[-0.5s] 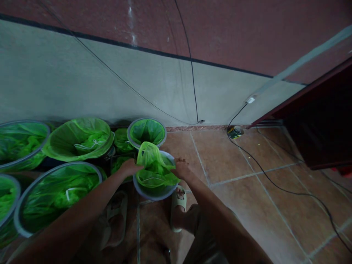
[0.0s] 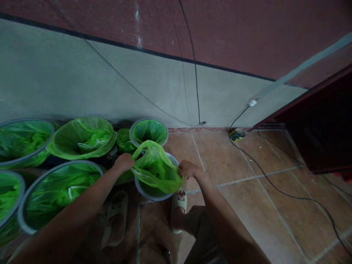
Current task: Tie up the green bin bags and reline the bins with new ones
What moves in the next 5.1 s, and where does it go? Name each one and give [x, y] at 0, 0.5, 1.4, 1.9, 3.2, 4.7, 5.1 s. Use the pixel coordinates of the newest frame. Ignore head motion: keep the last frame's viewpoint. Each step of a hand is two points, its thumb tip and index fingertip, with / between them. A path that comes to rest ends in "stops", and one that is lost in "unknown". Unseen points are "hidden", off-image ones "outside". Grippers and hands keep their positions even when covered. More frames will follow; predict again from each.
green bin bag with white drawstring: [156, 169] [158, 174] [157, 171] [158, 170] [158, 175] stops
right hand: [182, 176]/[180, 177] [175, 176]/[181, 175] [168, 159]/[168, 154] [165, 159]/[165, 155] [172, 142]/[169, 143] [165, 159]/[163, 158] [163, 159]/[160, 158]

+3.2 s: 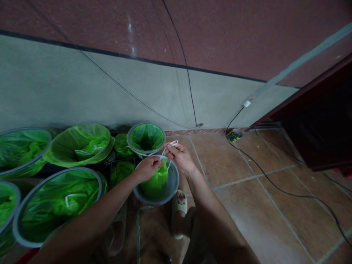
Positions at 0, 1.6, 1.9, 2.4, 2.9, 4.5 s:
left hand: [162, 163]/[161, 169] [160, 163]/[163, 165] [159, 158]/[163, 159] [151, 161]/[152, 163] [159, 156]/[157, 161] [159, 161]/[165, 158]
right hand: [167, 145]/[165, 147] [162, 162]/[160, 162] [159, 163]/[157, 162] unknown

